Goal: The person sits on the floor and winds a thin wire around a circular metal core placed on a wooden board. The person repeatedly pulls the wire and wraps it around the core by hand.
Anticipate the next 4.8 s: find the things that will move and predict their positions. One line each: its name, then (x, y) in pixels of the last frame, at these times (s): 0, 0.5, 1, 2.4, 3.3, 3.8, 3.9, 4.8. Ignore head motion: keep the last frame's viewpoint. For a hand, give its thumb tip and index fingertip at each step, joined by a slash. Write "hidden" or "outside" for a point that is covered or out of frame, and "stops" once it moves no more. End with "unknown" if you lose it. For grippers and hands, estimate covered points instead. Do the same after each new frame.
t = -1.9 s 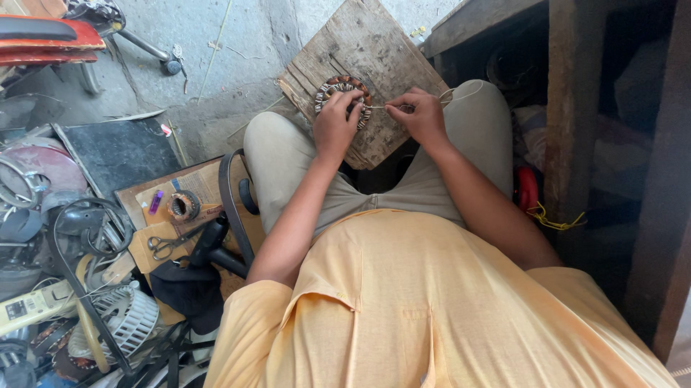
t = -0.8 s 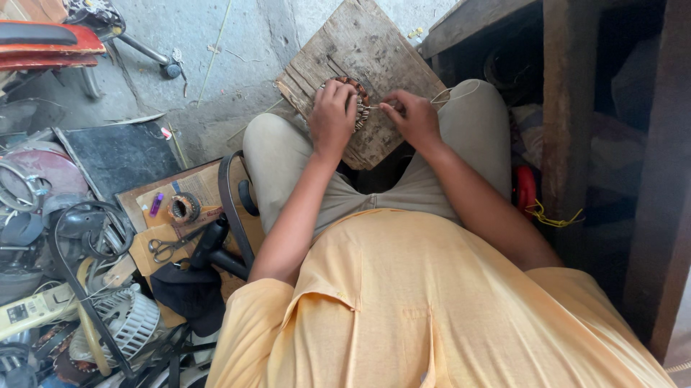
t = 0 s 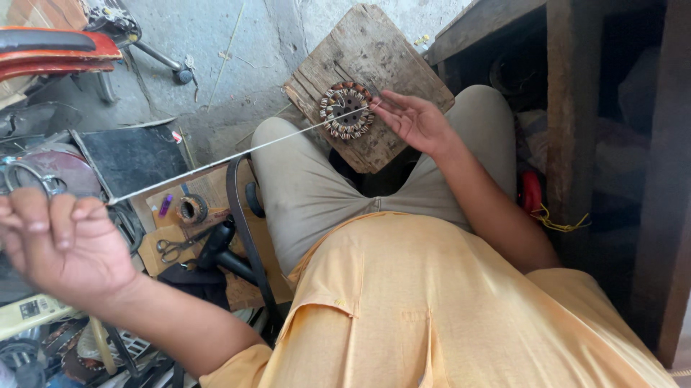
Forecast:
thin white string with wire needle: (240, 154) (214, 203) (354, 117) (426, 109) (424, 113) stops
left hand: (34, 220)/(27, 226) (18, 344)/(21, 355) (186, 140)/(179, 137) (369, 103)/(362, 100) (363, 107)/(367, 103) (369, 107)/(366, 103) stops
right hand: (402, 98)/(384, 94) (336, 156)/(318, 120) (391, 125)/(393, 111) (390, 109)/(393, 105) (392, 111)/(395, 109) (391, 113)/(394, 110) (391, 113)/(395, 111) (390, 109)/(392, 104)

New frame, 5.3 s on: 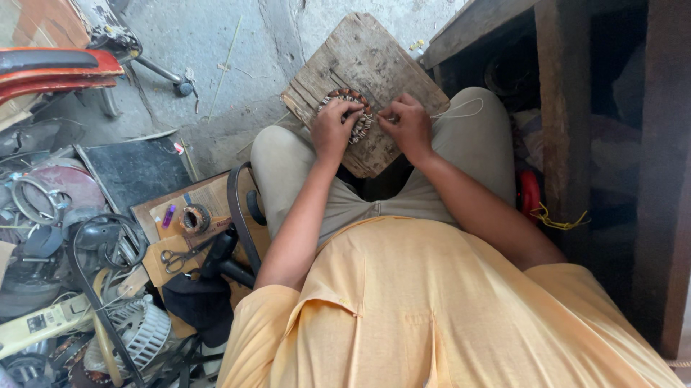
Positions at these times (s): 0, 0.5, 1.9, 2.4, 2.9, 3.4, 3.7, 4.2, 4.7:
thin white string with wire needle: (432, 116) (431, 117) (428, 115) (426, 115) (370, 114) (267, 139) (249, 160) (236, 196) (287, 179)
left hand: (362, 112)/(359, 106) (362, 112)/(359, 104) (361, 110)/(359, 102) (362, 109)/(358, 107) (288, 115)/(291, 116) (124, 175)/(107, 175) (69, 222)/(46, 223) outside/(30, 335) (133, 204)/(127, 207)
right hand: (380, 119)/(384, 115) (377, 119)/(388, 120) (379, 127)/(379, 126) (375, 121)/(378, 121) (399, 112)/(388, 109) (399, 86)/(381, 79) (395, 93)/(374, 101) (373, 108)/(364, 90) (319, 185)/(317, 180)

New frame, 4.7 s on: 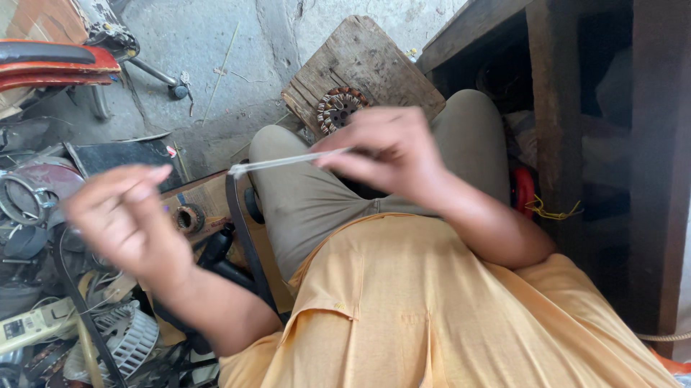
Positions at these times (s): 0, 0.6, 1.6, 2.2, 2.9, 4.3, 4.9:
thin white string with wire needle: (297, 160) (431, 107) (432, 96) (432, 92) (430, 95) (428, 98) (425, 108)
left hand: (141, 183)/(134, 186) (370, 101)/(360, 99) (362, 110)/(350, 103) (369, 135)/(346, 82) (361, 143)/(350, 92) (358, 140)/(350, 101) (359, 141)/(351, 100)
right hand: (328, 166)/(326, 160) (492, 70)/(496, 74) (382, 117)/(384, 112) (388, 106)/(391, 102) (388, 115)/(391, 110) (384, 121)/(387, 116) (379, 127)/(387, 124)

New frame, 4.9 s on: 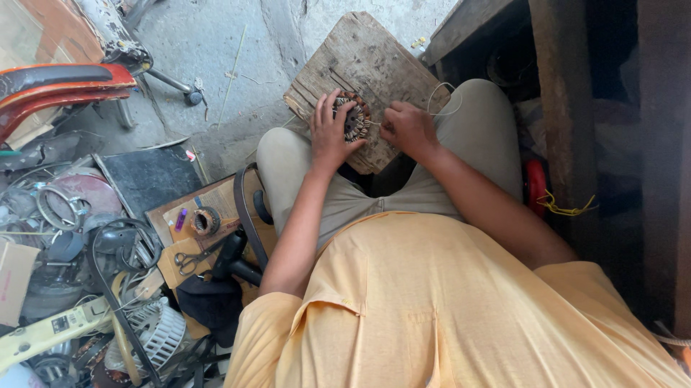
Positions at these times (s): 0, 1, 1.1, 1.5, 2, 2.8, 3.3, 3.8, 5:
thin white string with wire needle: (429, 106) (428, 106) (428, 106) (428, 105) (429, 106) (428, 107) (319, 118) (236, 150) (333, 154)
left hand: (363, 143)/(352, 103) (359, 122)/(363, 115) (360, 122)/(363, 116) (362, 124)/(358, 121) (359, 123)/(353, 120) (354, 115)/(355, 111) (219, 103)/(216, 105) (72, 178)/(49, 180) (210, 193)/(187, 198)
right hand: (382, 128)/(390, 125) (381, 126)/(386, 121) (382, 125)/(386, 120) (384, 126)/(387, 121) (382, 127)/(386, 121) (377, 126)/(384, 121) (394, 103)/(389, 119) (393, 113)/(375, 118) (339, 195)/(339, 184)

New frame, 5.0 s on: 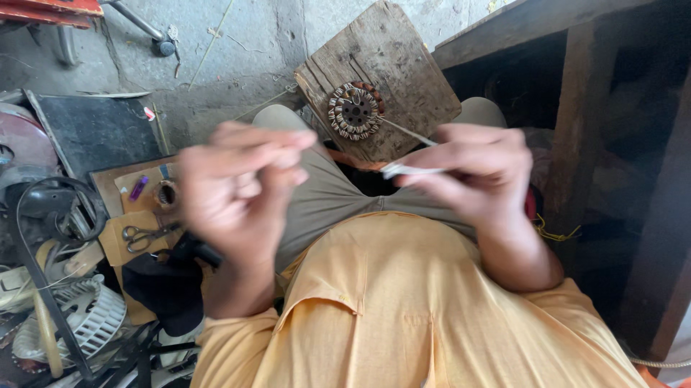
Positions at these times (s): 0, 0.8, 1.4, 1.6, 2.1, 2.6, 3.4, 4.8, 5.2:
thin white string with wire needle: (410, 135) (484, 134) (477, 131) (454, 124) (419, 124) (404, 131) (398, 129) (425, 121) (436, 120)
left hand: (285, 151)/(259, 151) (376, 131)/(384, 117) (383, 120)/(387, 116) (382, 120)/(388, 116) (399, 128)/(406, 122) (381, 121)/(379, 115) (377, 114)/(376, 109) stops
right hand: (406, 178)/(410, 168) (643, 119)/(637, 116) (604, 107)/(614, 89) (527, 92)/(541, 65) (428, 114)/(430, 110) (409, 116)/(411, 112) (403, 120)/(407, 118) (395, 123)/(397, 123) (391, 125)/(396, 126)

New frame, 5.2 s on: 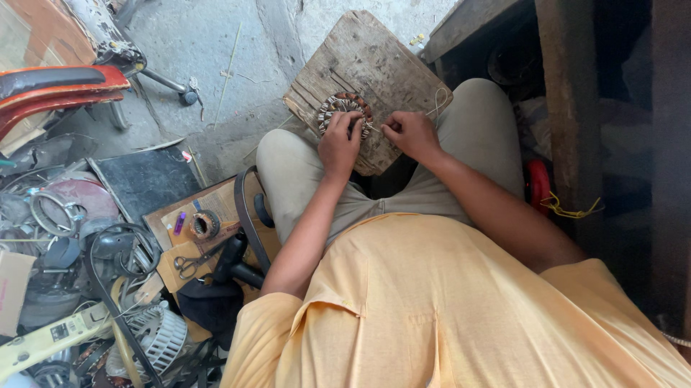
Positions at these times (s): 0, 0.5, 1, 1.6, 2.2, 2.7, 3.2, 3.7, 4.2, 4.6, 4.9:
thin white string with wire needle: (426, 113) (427, 112) (430, 113) (428, 111) (297, 126) (248, 145) (225, 169) (394, 109) (412, 101) (448, 110) (455, 117)
left hand: (361, 121)/(360, 115) (361, 119)/(359, 113) (362, 121)/(361, 115) (350, 111)/(348, 110) (180, 118)/(183, 123) (54, 177)/(48, 179) (64, 181)/(66, 189) (320, 108)/(321, 107) (378, 140)/(365, 109) (373, 131)/(365, 114) (382, 128)/(380, 124)
right hand: (382, 128)/(388, 127) (380, 132)/(387, 130) (380, 133)/(387, 131) (381, 124)/(388, 122) (375, 119)/(371, 100) (374, 122)/(375, 115) (254, 189)/(238, 162) (398, 81)/(404, 67) (485, 65)/(483, 67) (551, 57)/(551, 49) (524, 62)/(518, 48)

